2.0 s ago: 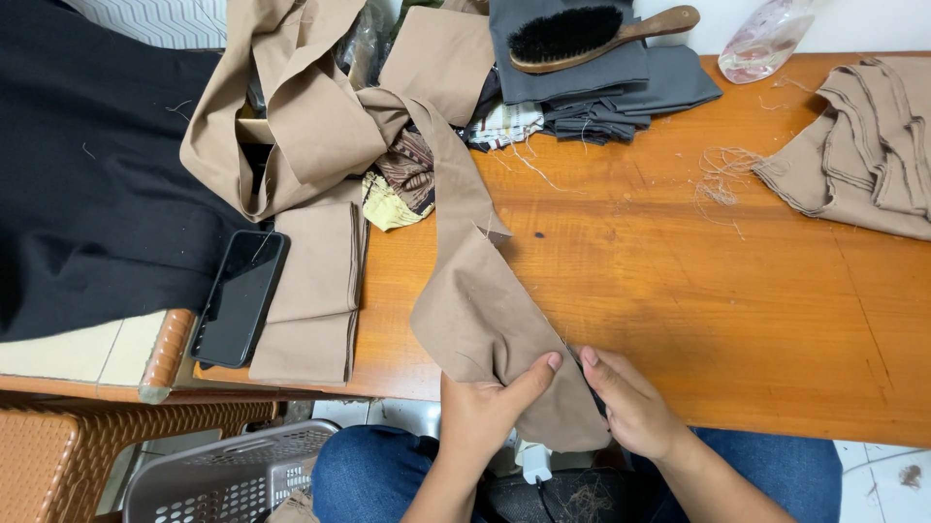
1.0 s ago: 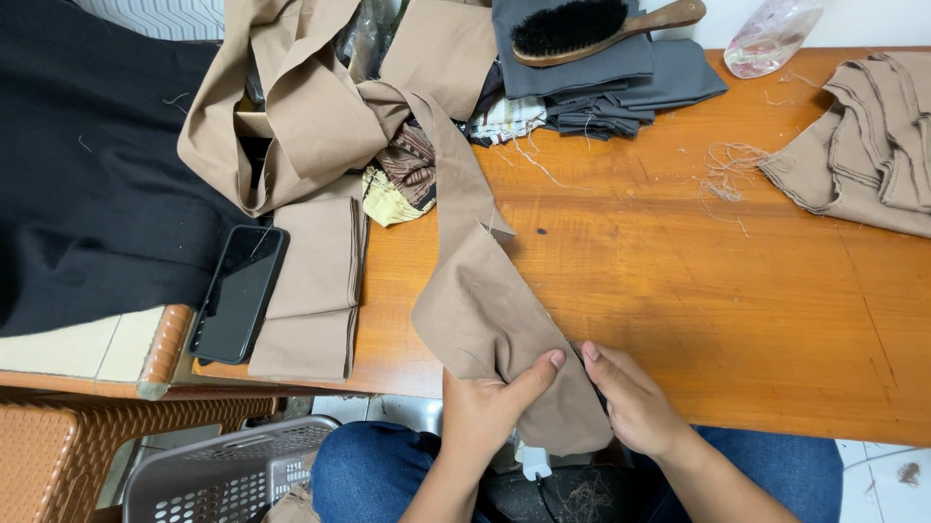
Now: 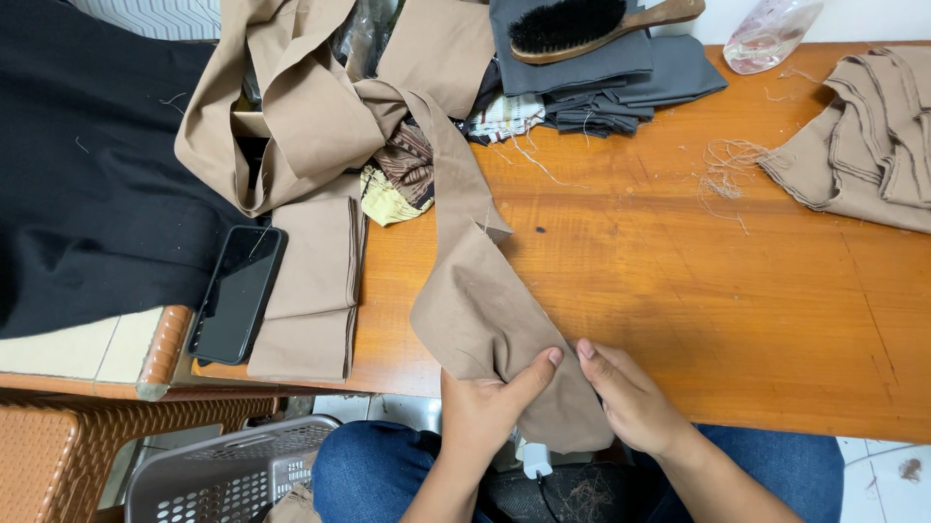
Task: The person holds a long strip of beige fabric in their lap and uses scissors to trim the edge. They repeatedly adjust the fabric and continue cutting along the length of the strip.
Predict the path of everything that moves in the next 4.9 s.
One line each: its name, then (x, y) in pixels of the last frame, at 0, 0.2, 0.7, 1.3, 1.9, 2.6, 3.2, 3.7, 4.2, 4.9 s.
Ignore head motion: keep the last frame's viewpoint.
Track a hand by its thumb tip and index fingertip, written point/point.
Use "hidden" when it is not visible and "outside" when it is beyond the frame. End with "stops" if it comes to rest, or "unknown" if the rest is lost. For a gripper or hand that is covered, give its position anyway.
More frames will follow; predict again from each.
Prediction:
long beige fabric strip: (480, 291) (480, 291) (480, 290) (486, 292) (487, 292) (487, 292) (493, 292) (494, 291) (500, 288) (504, 289)
left hand: (550, 353)/(525, 325) (551, 353)/(525, 323) (554, 352)/(523, 307) (558, 354)/(536, 323) (560, 356)/(537, 325) (558, 352)/(535, 317) (566, 358)/(548, 330) (565, 358)/(544, 326) (566, 353)/(513, 384) (572, 355)/(528, 378)
right hand: (583, 346)/(549, 387) (583, 345)/(540, 383) (583, 344)/(560, 393) (588, 339)/(548, 379) (587, 341)/(544, 376) (587, 339)/(531, 370) (591, 333)/(552, 375) (590, 335)/(580, 392) (595, 332)/(540, 349) (595, 327)/(539, 354)

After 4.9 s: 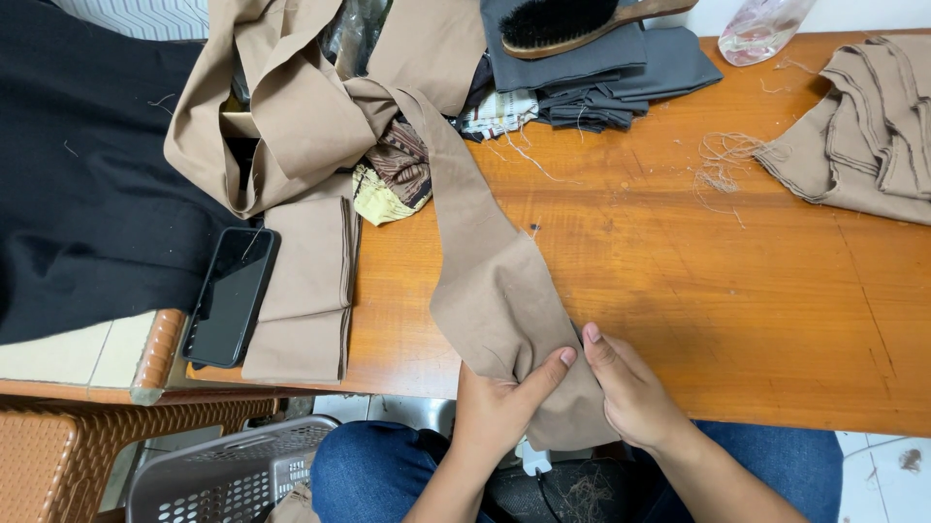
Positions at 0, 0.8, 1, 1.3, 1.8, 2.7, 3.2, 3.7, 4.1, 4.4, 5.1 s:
long beige fabric strip: (496, 288) (496, 286) (501, 287) (505, 288) (507, 288) (507, 288) (501, 283) (486, 284) (473, 282) stops
left hand: (565, 354)/(521, 378) (562, 349)/(556, 318) (567, 351)/(519, 386) (573, 353)/(567, 324) (575, 353)/(567, 324) (577, 353)/(569, 318) (555, 341)/(557, 310) (530, 327)/(519, 279) (543, 337)/(542, 309) (541, 338)/(546, 311) (546, 337)/(531, 323)
right hand: (588, 326)/(533, 353) (590, 322)/(531, 332) (594, 322)/(540, 328) (594, 319)/(534, 326) (595, 318)/(538, 328) (596, 317)/(538, 330) (569, 349)/(551, 319) (552, 360)/(565, 373) (576, 344)/(524, 331) (583, 338)/(531, 344) (577, 335)/(523, 347)

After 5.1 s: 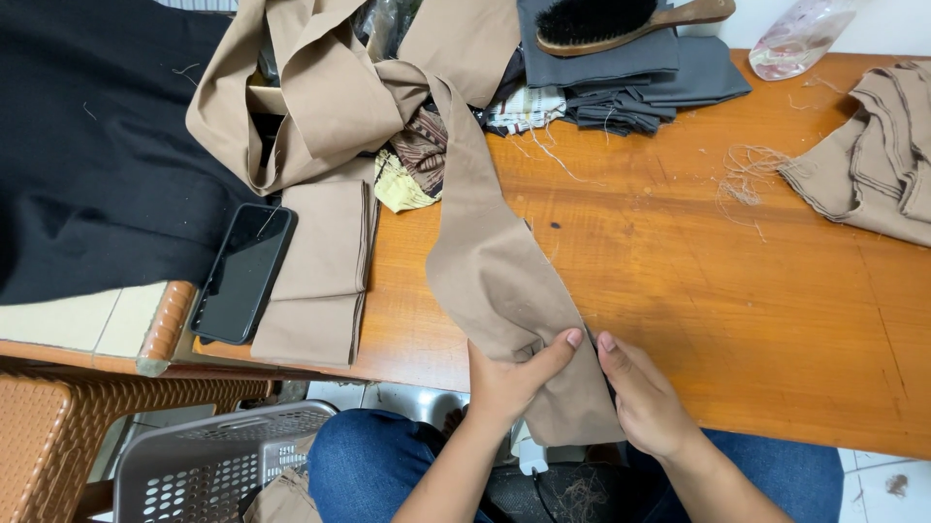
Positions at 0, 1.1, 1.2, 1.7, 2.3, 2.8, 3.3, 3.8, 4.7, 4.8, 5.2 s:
left hand: (573, 334)/(558, 318) (569, 334)/(558, 307) (570, 334)/(559, 304) (570, 334)/(559, 310) (570, 335)/(559, 316) (583, 343)/(573, 325) stops
right hand: (604, 334)/(545, 343) (596, 333)/(536, 335) (597, 332)/(537, 332) (597, 332)/(536, 330) (598, 330)/(537, 333) (606, 328)/(551, 322) stops

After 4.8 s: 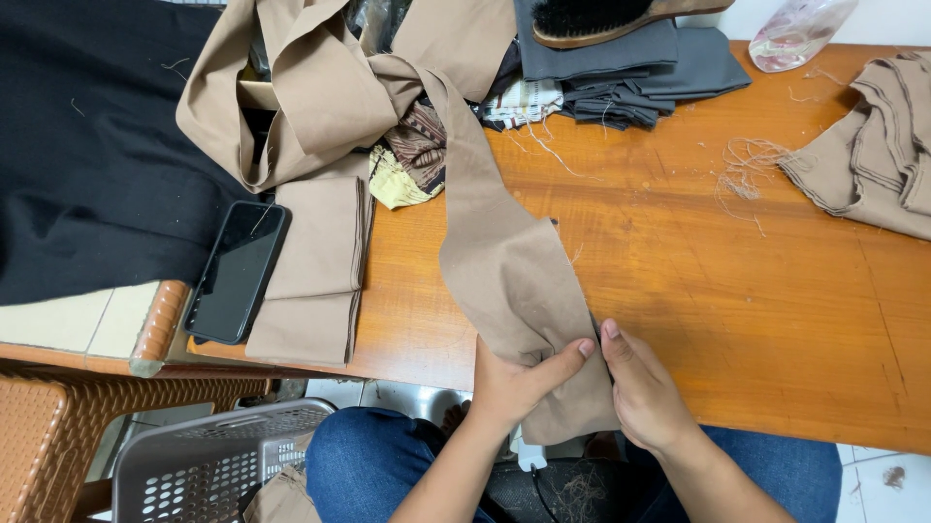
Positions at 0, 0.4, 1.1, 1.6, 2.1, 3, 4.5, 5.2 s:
left hand: (587, 342)/(576, 321) (587, 344)/(576, 326) (569, 328)/(568, 303) (579, 334)/(564, 349) (585, 337)/(575, 329) stops

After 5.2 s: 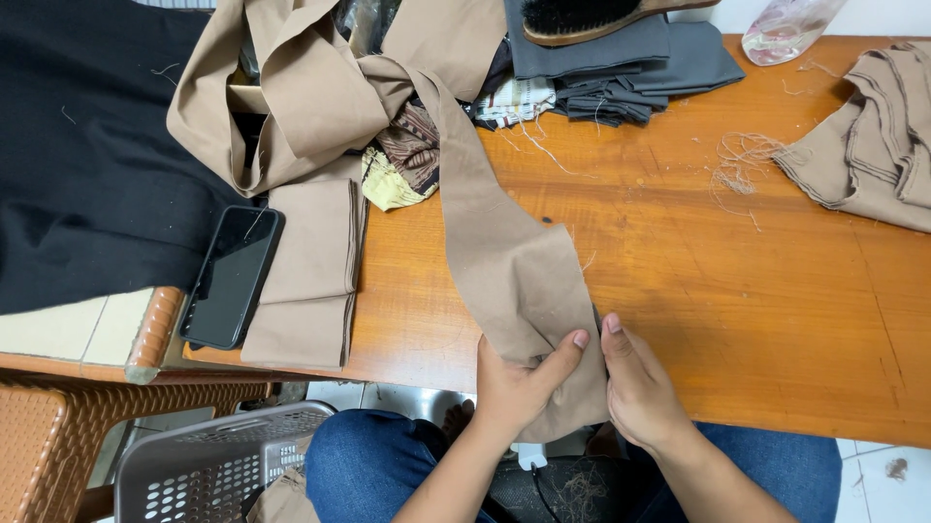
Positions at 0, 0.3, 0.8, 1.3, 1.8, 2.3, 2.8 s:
left hand: (576, 336)/(567, 329) (578, 336)/(571, 337) (580, 339)/(573, 343) (582, 341)/(578, 333) (582, 337)/(574, 335) stops

